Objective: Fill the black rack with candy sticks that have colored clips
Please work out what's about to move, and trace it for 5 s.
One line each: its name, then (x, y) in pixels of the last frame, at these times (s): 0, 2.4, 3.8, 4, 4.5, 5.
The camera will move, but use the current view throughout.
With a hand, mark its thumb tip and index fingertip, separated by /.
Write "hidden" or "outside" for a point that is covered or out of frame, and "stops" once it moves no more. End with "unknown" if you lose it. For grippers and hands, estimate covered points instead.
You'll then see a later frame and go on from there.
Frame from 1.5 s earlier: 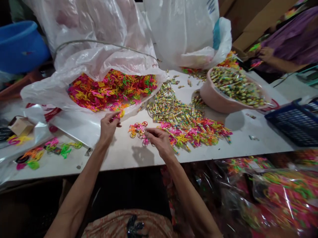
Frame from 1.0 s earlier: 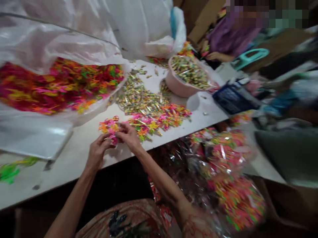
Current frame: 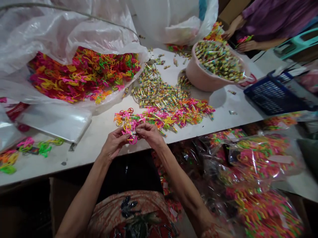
black plastic rack: hidden (73, 143) (113, 135) (115, 135) stops
candy stick with pink and yellow clip: hidden (134, 126) (121, 127) (106, 136) (90, 148) (95, 143)
left hand: (132, 134)/(131, 128) (59, 161)/(57, 161) (96, 147)/(97, 141) (94, 151)/(94, 140) (92, 151)/(95, 140) (98, 143)/(101, 141)
right hand: (136, 129)/(137, 129) (130, 130)/(129, 130) (112, 134)/(115, 134) (97, 144)/(98, 143) (92, 150)/(90, 149) (126, 104)/(125, 104)

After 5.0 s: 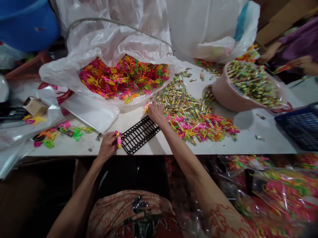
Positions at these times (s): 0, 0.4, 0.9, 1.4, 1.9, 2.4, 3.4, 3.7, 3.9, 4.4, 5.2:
black plastic rack: (139, 134) (140, 133) (142, 130) (142, 131) (141, 135) (144, 135) (147, 129) (145, 133) (147, 133) (148, 130) (146, 134)
candy stick with pink and yellow clip: (118, 139) (119, 138) (120, 136) (120, 136) (120, 136) (124, 138) (126, 133) (127, 131) (126, 128) (126, 126) hidden
candy stick with orange and yellow clip: (148, 108) (136, 128) (130, 140) (135, 144) (128, 152) (132, 155) (132, 151) (133, 151) (133, 154) (132, 152) hidden
candy stick with pink clip: hidden hidden hidden hidden hidden (171, 124) (124, 131) hidden hidden hidden hidden
candy stick with green and pink clip: hidden hidden hidden hidden hidden hidden (164, 118) (164, 120) (165, 119) (145, 137) (134, 152)
left hand: (121, 139)/(123, 138) (120, 139)/(124, 136) (121, 137)/(122, 138) (120, 136)/(122, 138) (121, 139)/(124, 135) (132, 137)/(127, 123) (131, 134)/(124, 118) (131, 135)/(128, 121) (134, 135)/(134, 123) (131, 134)/(133, 122) (132, 133)/(134, 121)
right hand: (151, 108)/(149, 108) (135, 134)/(137, 132) (127, 144)/(127, 142) (129, 147)/(130, 146) (141, 145)/(137, 142) (172, 126)/(170, 125) (126, 134)/(123, 134) (158, 121)/(156, 121) (171, 122)/(169, 122) (137, 143)/(138, 142) (168, 125)/(165, 126)

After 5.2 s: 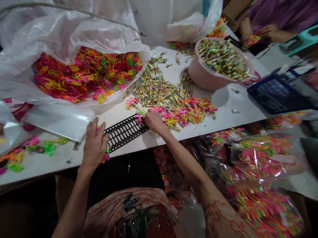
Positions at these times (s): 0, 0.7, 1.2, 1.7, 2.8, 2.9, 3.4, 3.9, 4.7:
candy stick with green and pink clip: (107, 155) (106, 149) (105, 145) (106, 151) hidden hidden hidden hidden hidden
candy stick with pink and green clip: (140, 116) (112, 118) (107, 126) (100, 123) (104, 123) (104, 124) hidden hidden hidden
candy stick with orange and pink clip: (132, 103) (132, 103) (132, 103) (132, 101) (109, 145) (110, 150) (110, 151) (109, 146) hidden
candy stick with orange, yellow and pink clip: hidden hidden hidden hidden hidden hidden (149, 127) (124, 120) (108, 127)
left hand: (108, 134)/(108, 121) (105, 133)/(104, 118) (107, 134)/(102, 117) (107, 132)/(108, 120) (111, 136)/(108, 121) (110, 136)/(107, 122) (110, 132)/(109, 120) (107, 130)/(107, 118) (110, 131)/(110, 117)
right hand: (149, 117)/(146, 118) (107, 128)/(108, 126) (109, 131)/(107, 132) (133, 104)/(135, 103) (117, 144)/(114, 143) (141, 134)/(138, 129) (148, 134)/(150, 133) (116, 126)/(121, 124) (157, 115)/(156, 115)

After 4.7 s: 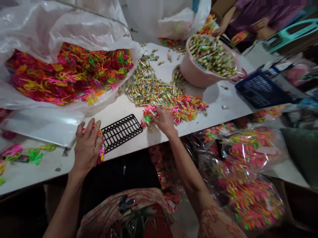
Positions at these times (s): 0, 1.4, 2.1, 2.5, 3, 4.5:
candy stick with pink and orange clip: (154, 115) (107, 148) (107, 148) (105, 148) (106, 149) hidden
candy stick with green and pink clip: hidden (148, 120) (124, 117) (119, 120) (110, 125) (102, 125)
candy stick with bright pink clip: hidden hidden (150, 115) (150, 115) (150, 115) (122, 137)
left hand: (101, 136)/(100, 121) (110, 135)/(103, 119) (106, 133)/(105, 118) (92, 133)/(96, 119) (106, 135)/(104, 119) (109, 139)/(115, 135)
right hand: (149, 116)/(148, 115) (110, 146)/(108, 147) (124, 126)/(125, 122) (118, 128)/(121, 122) (109, 129)/(108, 129) (115, 142)/(117, 142)

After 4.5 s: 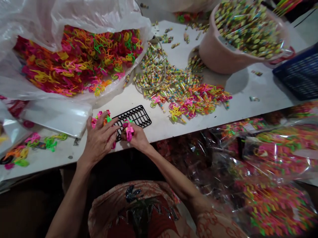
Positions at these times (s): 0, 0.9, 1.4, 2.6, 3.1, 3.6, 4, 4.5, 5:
black plastic rack: (125, 122) (124, 125) (124, 125) (124, 129) (124, 128) (133, 129) (132, 129) (133, 128) (133, 126)
candy stick with bright pink clip: (129, 130) (122, 137) (117, 138) (114, 144) (112, 143) (123, 143) (123, 143) hidden hidden
candy stick with pink and yellow clip: (158, 101) (158, 101) (158, 101) (132, 115) (115, 118) hidden hidden hidden hidden
candy stick with yellow and pink clip: hidden hidden hidden (176, 114) (176, 114) (175, 114) (148, 115) (142, 129) (131, 133)
left hand: (115, 131)/(122, 127) (116, 130)/(121, 128) (118, 131)/(124, 124) (111, 124)/(117, 112) (113, 123)/(118, 112) (124, 123)/(128, 111) (123, 123)/(126, 111) (126, 131)/(131, 126) (130, 134)/(134, 122)
right hand: (122, 135)/(124, 134) (121, 137)/(120, 139) (119, 138)/(118, 135) (127, 121)/(128, 119) (115, 124)/(112, 123) (180, 117)/(176, 119) (143, 124)/(146, 123) (131, 132)/(130, 133) (127, 139)/(126, 137)

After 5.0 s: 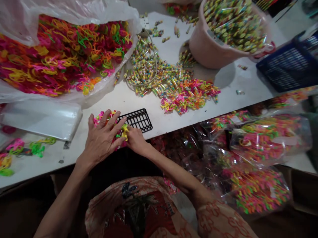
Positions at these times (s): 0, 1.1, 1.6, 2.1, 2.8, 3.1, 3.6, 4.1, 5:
black plastic rack: (125, 126) (126, 131) (125, 127) (124, 135) (122, 132) (123, 132) (124, 133) (119, 131) (119, 124)
candy stick with yellow and pink clip: (124, 133) (123, 141) (122, 144) (121, 147) (119, 141) (121, 141) (121, 142) hidden hidden
candy stick with yellow clip: hidden (162, 105) (122, 134) hidden hidden hidden hidden hidden hidden
candy stick with yellow and pink clip: hidden hidden hidden (164, 103) (133, 114) (128, 111) (128, 115) (117, 124) hidden
left hand: (122, 134)/(126, 121) (114, 132)/(121, 120) (123, 136)/(129, 125) (117, 131)/(124, 120) (117, 126)/(122, 116) (119, 120)/(116, 105) (112, 126)/(117, 111) (119, 134)/(121, 116) (117, 127)/(120, 125)
right hand: (121, 138)/(120, 137) (157, 110)/(152, 106) (120, 142)/(116, 140) (172, 97)/(167, 100) (132, 121)/(133, 120) (122, 122)/(124, 116) (118, 120)/(121, 119) (119, 123)/(117, 120) (149, 112)/(151, 111)

